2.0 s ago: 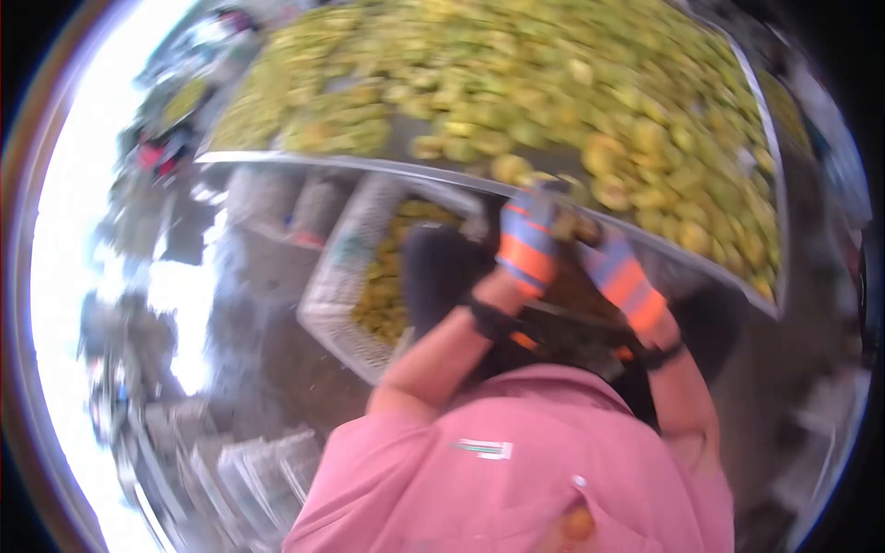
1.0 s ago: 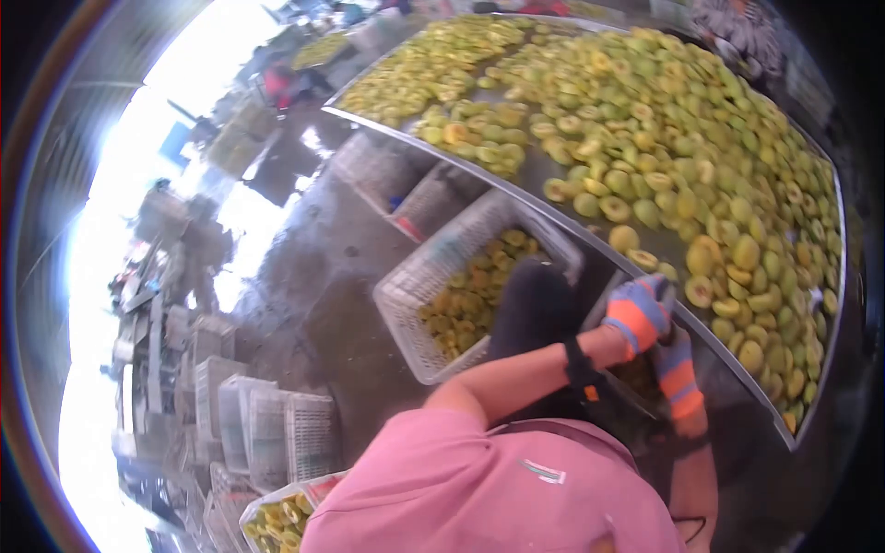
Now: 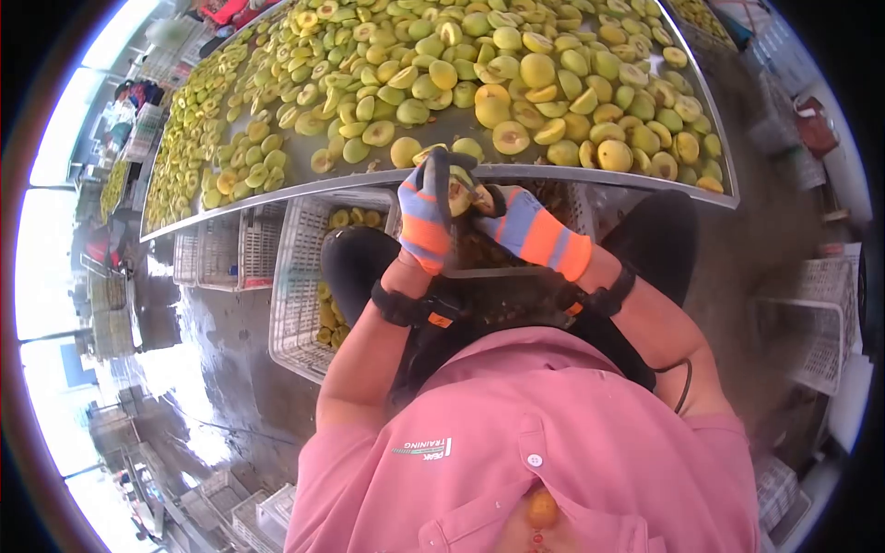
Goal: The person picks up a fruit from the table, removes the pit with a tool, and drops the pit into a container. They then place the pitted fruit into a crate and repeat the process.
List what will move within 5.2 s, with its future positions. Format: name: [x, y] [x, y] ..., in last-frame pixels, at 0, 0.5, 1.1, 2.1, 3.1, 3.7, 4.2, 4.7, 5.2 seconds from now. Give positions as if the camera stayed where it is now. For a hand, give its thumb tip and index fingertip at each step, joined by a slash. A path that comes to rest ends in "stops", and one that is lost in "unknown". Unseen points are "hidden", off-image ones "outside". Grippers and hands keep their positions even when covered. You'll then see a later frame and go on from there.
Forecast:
pitting tool with wooden handle: [483, 199] [485, 191] [489, 207] [476, 196] [494, 178] [481, 202] [478, 217] [499, 214] [492, 225]
pale green peach half: [458, 192] [450, 189] [463, 192] [448, 190] [461, 194] [451, 192] [454, 201] [481, 194] [481, 202]
left hand: [441, 155]/[467, 160] [413, 162]/[455, 154] [459, 182]/[467, 162] [461, 180]/[455, 157] [460, 192]/[462, 154] [434, 163]/[453, 154] [435, 179]/[456, 166] [476, 196]/[489, 170] [479, 189]/[489, 179]
right hand: [469, 225]/[467, 214] [479, 218]/[477, 203] [474, 234]/[475, 233] [472, 226]/[468, 219] [480, 201]/[480, 186] [473, 225]/[469, 212] [462, 240]/[455, 234] [488, 240]/[485, 245] [485, 252]/[487, 260]

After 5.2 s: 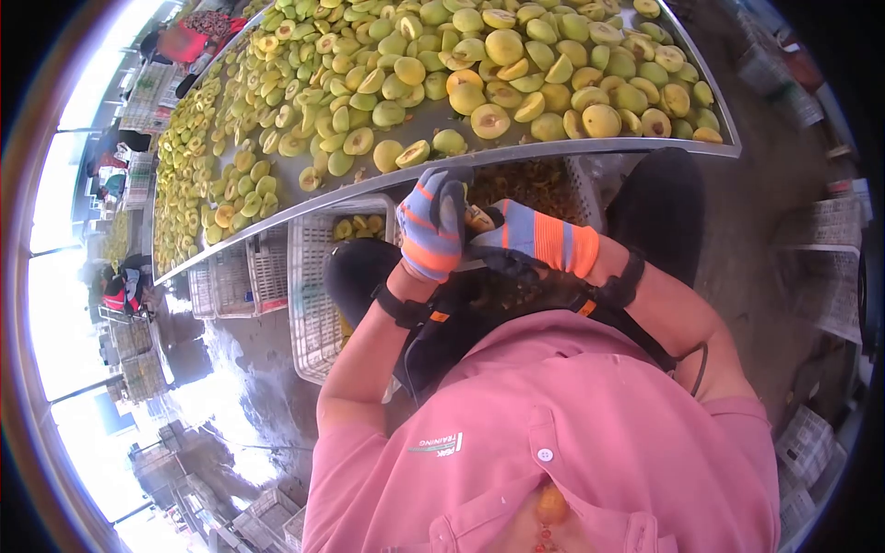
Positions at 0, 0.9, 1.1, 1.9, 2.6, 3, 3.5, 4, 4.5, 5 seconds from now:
pitting tool with wooden handle: [478, 218] [492, 199] [517, 201] [499, 205] [449, 177] [446, 183] [457, 184] [464, 177] [464, 188] [472, 189]
yellow-green peach half: [358, 141] [358, 141] [358, 141] [364, 131] [414, 176] [419, 183] [421, 179] [427, 180] [435, 183] [447, 184]
left hand: [455, 186]/[465, 172] [459, 183]/[462, 179] [325, 211]/[323, 203] [378, 139]/[349, 131] [436, 182]/[412, 151] [392, 157]/[410, 149] [406, 158]/[414, 141] [450, 178]/[403, 138] [413, 160]/[433, 149] [431, 158]/[440, 148]
right hand: [475, 248]/[480, 255] [505, 228]/[502, 235] [498, 212]/[507, 220] [484, 216]/[498, 231] [437, 199]/[433, 192] [435, 204]/[420, 180] [448, 205]/[436, 187] [455, 210]/[447, 194] [453, 216]/[440, 201] [457, 214]/[460, 207]

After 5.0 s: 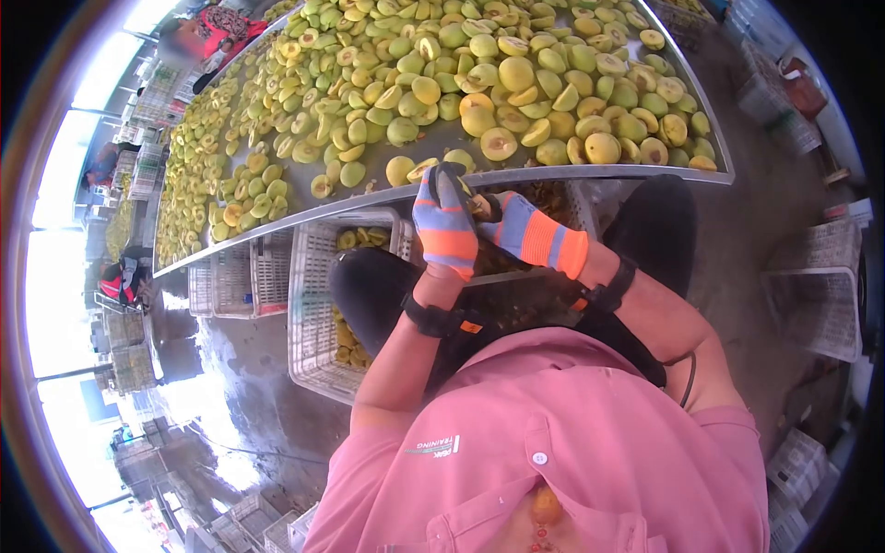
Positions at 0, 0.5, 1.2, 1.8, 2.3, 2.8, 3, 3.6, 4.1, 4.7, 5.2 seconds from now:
pitting tool with wooden handle: [480, 206] [487, 237] [502, 230] [511, 211] [517, 210] [561, 163] [557, 152] [491, 182] [492, 193] [486, 201] [494, 225]
yellow-green peach half: [459, 198] [462, 222] [496, 210] [401, 213] hidden hidden hidden hidden hidden hidden hidden
yellowish peach half with reddish pit: [498, 144] [498, 144] [498, 144] [498, 144] [498, 144] [504, 140] [510, 140] [459, 184] [459, 186] [460, 193] [464, 205]
left hand: [444, 174]/[453, 165] [477, 218]/[484, 197] [495, 189]/[509, 192] [373, 193]/[410, 193] [323, 214]/[300, 211] [508, 144]/[481, 126] [515, 140]/[496, 126] [458, 172]/[443, 156] [431, 166]/[450, 158] [444, 176]/[454, 162] [482, 205]/[480, 178]
right hand: [465, 227]/[467, 222] [481, 266]/[484, 274] [512, 245]/[514, 261] [502, 226]/[506, 231] [502, 226]/[503, 234] [548, 176]/[552, 180] [538, 160]/[549, 166] [480, 206]/[479, 188] [483, 215]/[476, 197] [475, 224]/[467, 211] [484, 252]/[481, 255]

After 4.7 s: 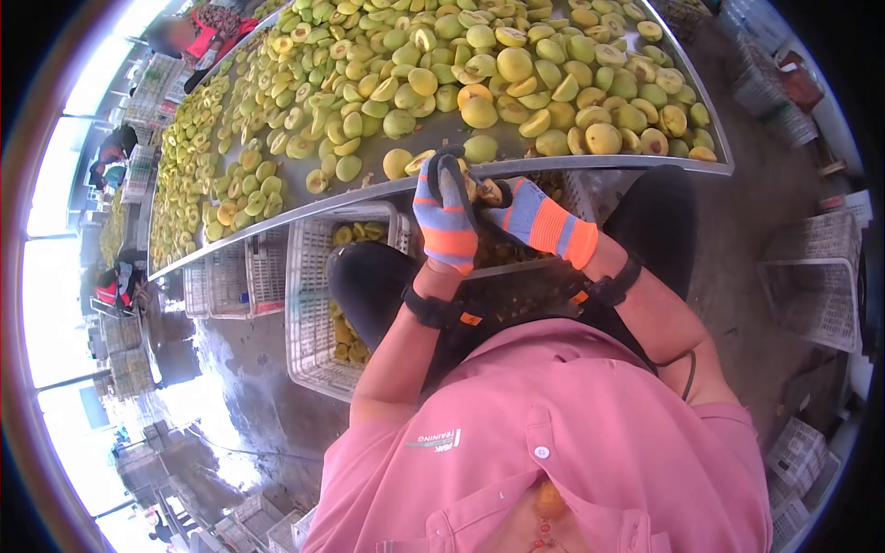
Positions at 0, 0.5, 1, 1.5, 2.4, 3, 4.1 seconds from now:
pitting tool with wooden handle: [488, 192] [497, 216] [500, 198] [513, 223] [532, 196] [529, 187] [510, 193]
yellowish peach half with reddish pit: [463, 184] [468, 195] [483, 180] [499, 203] hidden hidden hidden
yellow peach half: [478, 112] [478, 112] [478, 112] [478, 112] [478, 112] [454, 122] [459, 194]
left hand: [447, 167]/[456, 152] [486, 195]/[484, 168] [483, 184]/[488, 158] [501, 193]/[511, 182] [348, 178]/[309, 166] [474, 110]/[460, 101] [447, 185]/[444, 160]
right hand: [478, 216]/[469, 202] [488, 244]/[484, 247] [504, 231]/[499, 234] [514, 251]/[514, 262] [514, 208]/[514, 216] [523, 203]/[514, 211] [500, 213]/[492, 195]

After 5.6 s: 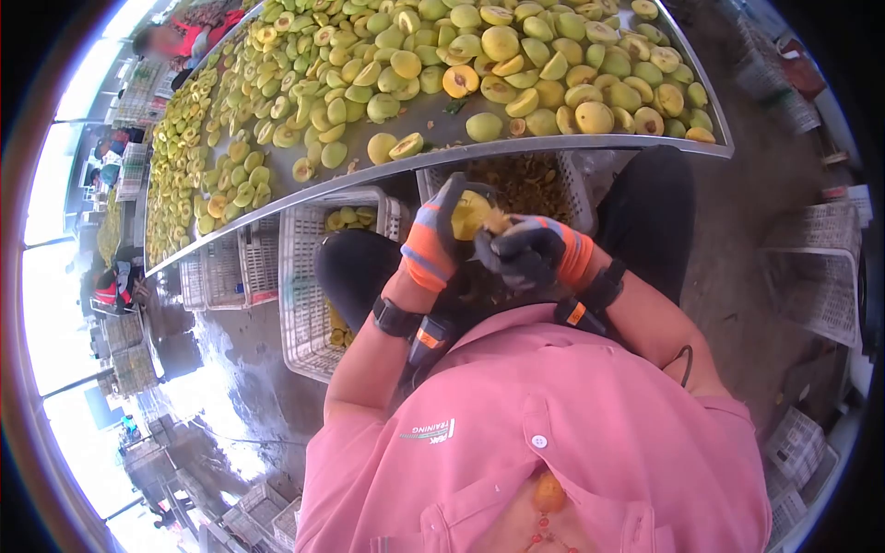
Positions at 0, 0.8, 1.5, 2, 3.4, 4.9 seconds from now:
pitting tool with wooden handle: [499, 223] [518, 166] [524, 171] [508, 146] [478, 193] [496, 216]
yellow peach half: [470, 216] [307, 218] hidden hidden hidden hidden
orange-yellow peach half: [460, 82] [460, 82] [466, 75] [470, 127] [457, 177] hidden
left hand: [488, 224]/[485, 196] [287, 237]/[275, 231] [475, 83]/[440, 62] [476, 122]/[474, 109] [441, 168]/[452, 150] [486, 181]/[490, 159]
right hand: [502, 245]/[501, 261] [501, 180]/[504, 188] [510, 184]/[510, 188] [496, 165]/[492, 160] [467, 219]/[463, 211] [487, 235]/[474, 231]

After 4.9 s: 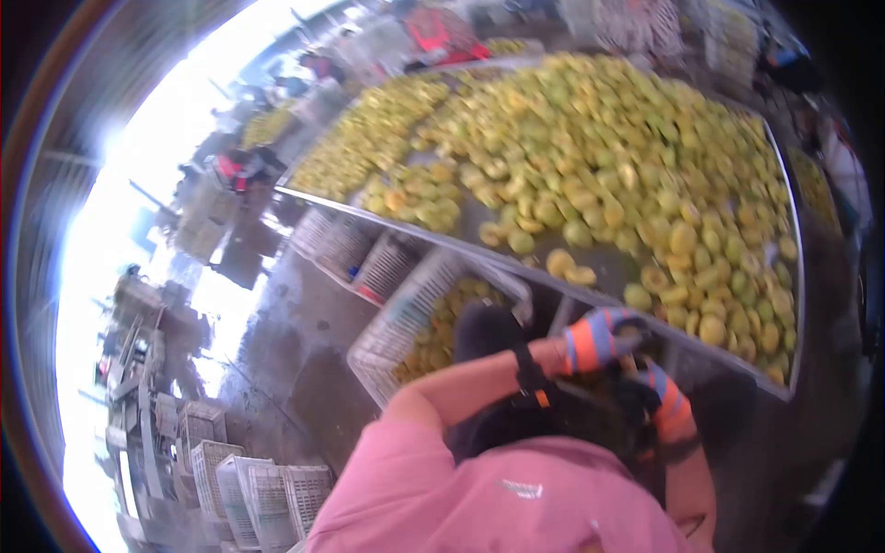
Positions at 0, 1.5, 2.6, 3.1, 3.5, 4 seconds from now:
left hand: [638, 341]/[646, 328] [570, 293]/[591, 309] [447, 372]/[445, 375] [457, 383]/[466, 380] [462, 378]/[462, 374] [469, 384]/[466, 380]
right hand: [620, 375]/[612, 368] [623, 354]/[618, 357] [620, 373]/[615, 375] [622, 366]/[611, 372] [620, 373]/[610, 381] [617, 380]/[606, 384]

